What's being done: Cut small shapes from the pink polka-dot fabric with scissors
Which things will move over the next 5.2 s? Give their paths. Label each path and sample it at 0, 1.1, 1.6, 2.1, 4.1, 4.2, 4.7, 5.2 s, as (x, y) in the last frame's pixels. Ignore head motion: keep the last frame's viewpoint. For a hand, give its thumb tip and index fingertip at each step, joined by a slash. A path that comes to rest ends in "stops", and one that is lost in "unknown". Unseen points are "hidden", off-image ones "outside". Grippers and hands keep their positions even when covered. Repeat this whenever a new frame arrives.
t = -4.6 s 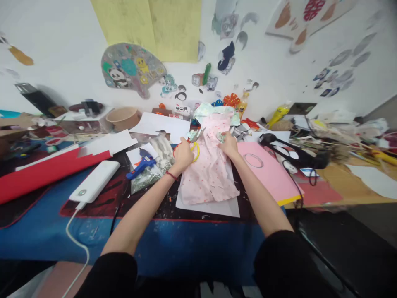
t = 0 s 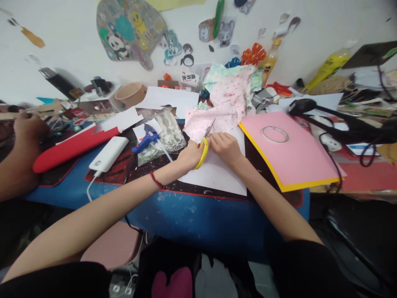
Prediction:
scissors with red and yellow handles: (203, 146) (202, 146) (199, 145) (190, 153) (194, 142) (194, 142) (193, 141) (191, 136)
left hand: (213, 141)/(204, 148) (217, 136)/(208, 145) (209, 139)/(203, 148) (201, 140)/(196, 156) (206, 139)/(196, 146) (205, 138)/(194, 146) (200, 143)/(193, 146) (195, 144)/(188, 142)
right hand: (210, 138)/(212, 146) (212, 136)/(212, 139) (216, 133)/(212, 130) (217, 140)/(212, 138) (213, 139)/(207, 135) stops

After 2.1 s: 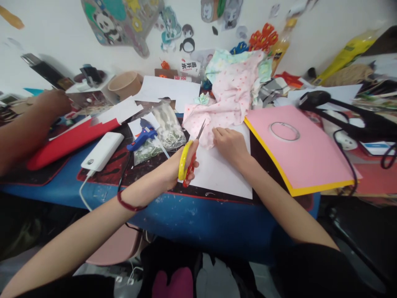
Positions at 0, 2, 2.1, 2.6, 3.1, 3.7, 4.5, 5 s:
scissors with red and yellow handles: (190, 153) (195, 140) (195, 140) (193, 139) (191, 134) (189, 129) (186, 128) (191, 127)
left hand: (204, 139)/(198, 156) (209, 137)/(197, 144) (207, 136)/(195, 144) (202, 141)/(193, 143) (196, 142)/(189, 139) (192, 141)/(185, 137) (200, 140)/(183, 137) (207, 127)/(186, 136)

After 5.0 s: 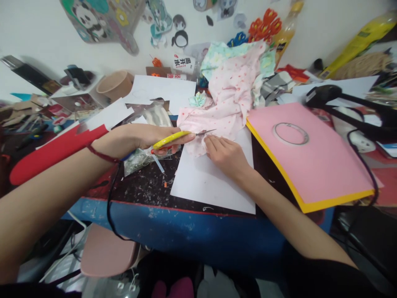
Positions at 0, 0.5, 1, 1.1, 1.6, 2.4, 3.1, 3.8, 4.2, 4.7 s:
scissors with red and yellow handles: (181, 137) (184, 140) (185, 140) (187, 143) (187, 144) (183, 141) (163, 142) (179, 138) (188, 135) (187, 135)
left hand: (200, 139)/(178, 146) (190, 151)/(180, 147) (189, 152)/(181, 150) (191, 154)/(185, 152) (193, 150)/(186, 155) (194, 147)/(180, 149) (169, 143)/(158, 154) (178, 140)/(178, 132) (187, 140)/(189, 132) (185, 138)/(188, 132)
right hand: (209, 146)/(205, 139) (210, 146)/(206, 140) (208, 147)/(206, 140) (208, 147)/(207, 140) (209, 149)/(205, 142) (207, 150)/(205, 144) (227, 131)/(233, 146) (228, 136)/(224, 135) (228, 145)/(216, 138) (225, 147)/(216, 141)

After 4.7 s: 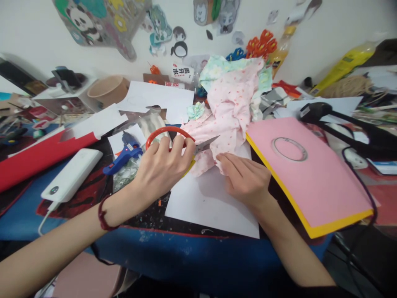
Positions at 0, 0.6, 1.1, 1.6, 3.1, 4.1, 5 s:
scissors with red and yellow handles: (186, 149) (184, 151) (183, 151) (187, 153) (192, 154) (192, 154) (195, 154)
left hand: (184, 154)/(187, 146) (182, 150)/(184, 144) (179, 149)/(181, 143) (187, 154)/(182, 147) (187, 152)/(186, 151) (192, 155)/(185, 154) (196, 154)/(190, 148)
right hand: (228, 165)/(218, 158) (230, 166)/(222, 160) (237, 170)/(224, 162) (232, 175)/(220, 168) (231, 176)/(222, 167) (234, 181)/(223, 169) (234, 183)/(224, 171)

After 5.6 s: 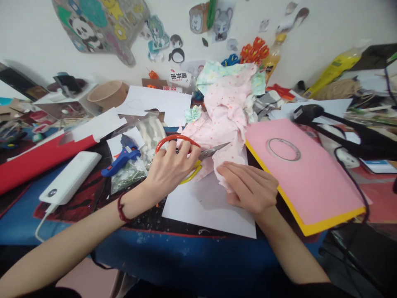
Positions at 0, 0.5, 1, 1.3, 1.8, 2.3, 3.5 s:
pink polka-dot fabric: (225, 121) (226, 121) (227, 121) (225, 122) (223, 122) (224, 124) (211, 140)
scissors with red and yellow handles: (194, 155) (194, 155) (188, 154) (188, 154) (192, 154) (189, 154) (170, 164)
left hand: (191, 154)/(188, 152) (191, 154)/(190, 152) (188, 155)/(183, 154) (192, 160)/(181, 151) (189, 153)/(187, 149) (184, 153)/(180, 149) (200, 175)/(191, 169)
right hand: (230, 180)/(219, 170) (232, 180)/(221, 169) (232, 185)/(222, 173) (230, 188)/(221, 175) (229, 188)/(220, 176) (230, 189)/(222, 177) (211, 187)/(212, 189)

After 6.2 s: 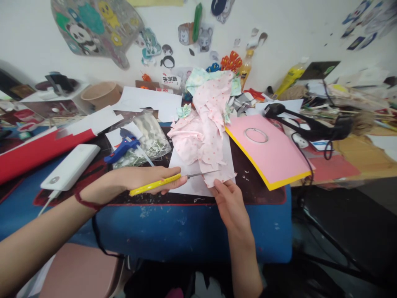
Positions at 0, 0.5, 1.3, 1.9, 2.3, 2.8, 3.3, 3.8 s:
left hand: (185, 187)/(172, 190) (188, 191)/(171, 189) (182, 191)/(166, 186) (184, 191)/(168, 187) (187, 190)/(171, 186) (189, 191)/(172, 188) stops

